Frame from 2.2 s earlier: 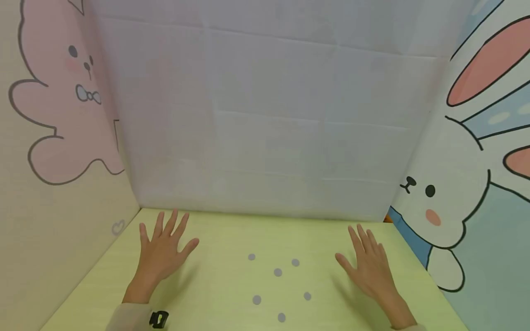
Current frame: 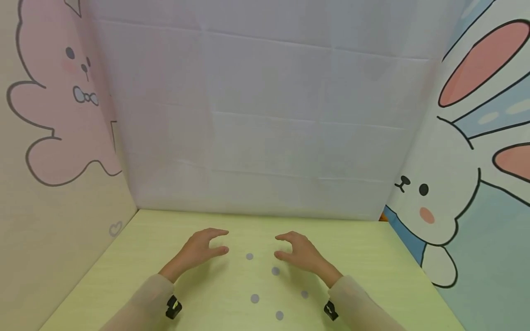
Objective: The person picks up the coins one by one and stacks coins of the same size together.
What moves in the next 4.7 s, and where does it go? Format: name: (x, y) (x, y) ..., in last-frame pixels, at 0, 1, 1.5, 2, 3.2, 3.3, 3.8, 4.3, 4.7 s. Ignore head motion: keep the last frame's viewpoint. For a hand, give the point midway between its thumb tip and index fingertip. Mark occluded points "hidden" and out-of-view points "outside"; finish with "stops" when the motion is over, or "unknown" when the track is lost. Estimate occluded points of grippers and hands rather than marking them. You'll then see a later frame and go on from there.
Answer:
small silver coin: (249, 257) (249, 257) (249, 257) (249, 256) (245, 263) (245, 264) (242, 266) (237, 270) (233, 274)
left hand: (226, 241) (240, 253) (243, 255) (243, 258) (243, 262) (242, 263) (239, 267) (234, 270) (230, 273)
right hand: (274, 246) (255, 257) (254, 258) (251, 258) (246, 264) (246, 265) (243, 267) (238, 270) (234, 274)

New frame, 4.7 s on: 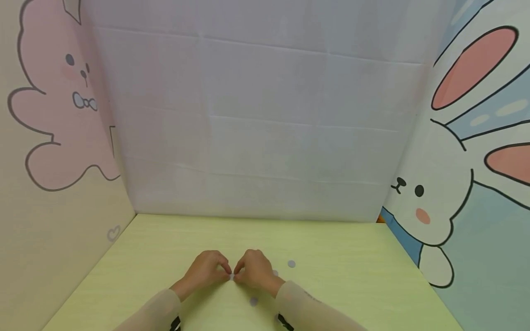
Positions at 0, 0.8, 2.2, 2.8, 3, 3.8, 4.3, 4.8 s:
small silver coin: (232, 277) (224, 285) (215, 292) stops
left hand: (229, 277) (221, 286) (213, 294) stops
right hand: (233, 277) (225, 287) (216, 294) (232, 279) (240, 270) (258, 283) (255, 297) (255, 303)

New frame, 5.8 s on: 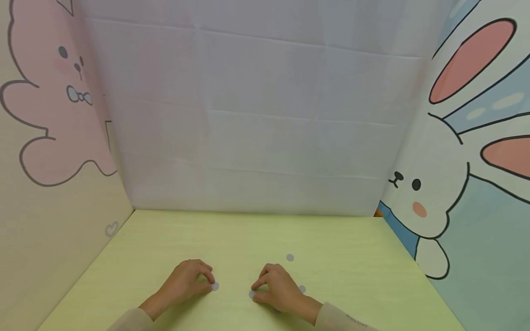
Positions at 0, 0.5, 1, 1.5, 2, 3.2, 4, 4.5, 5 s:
small silver coin: (253, 294) (252, 294) (252, 294) (251, 294) (249, 290) (235, 285) (226, 285) (218, 286) (216, 286)
right hand: (250, 296) (251, 297) (251, 297) (250, 296) (247, 292) (233, 286) (224, 285) (217, 287) (215, 287)

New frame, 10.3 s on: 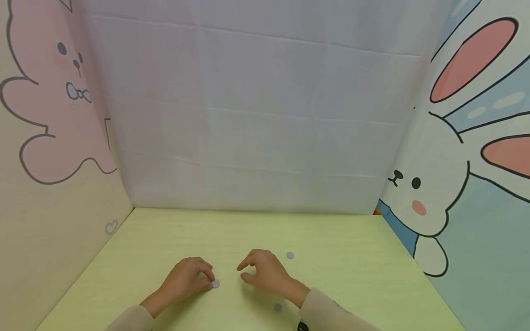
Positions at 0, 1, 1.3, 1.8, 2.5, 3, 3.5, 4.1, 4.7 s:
silver coin: (273, 265) (273, 265) (273, 265) (273, 265) (273, 266) (273, 269) (271, 271) (264, 276) (257, 281)
right hand: (238, 273) (274, 259) (276, 258) (275, 265) (272, 267) (271, 270) (270, 272) (263, 278) (256, 282)

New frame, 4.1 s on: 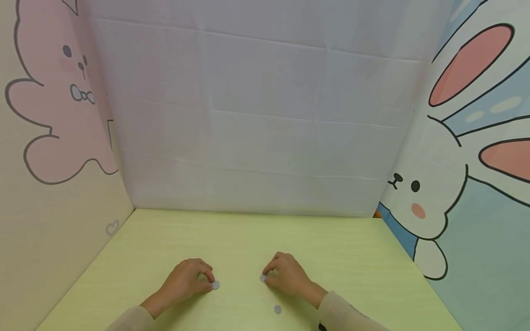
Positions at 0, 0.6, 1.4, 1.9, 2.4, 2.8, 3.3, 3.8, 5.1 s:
silver coin: (263, 278) (256, 282) (246, 285) stops
left hand: (212, 287) (212, 287) (213, 287) (213, 287) (213, 287) (213, 287) (212, 287) (216, 282) (237, 286)
right hand: (262, 280) (255, 283) (245, 286) stops

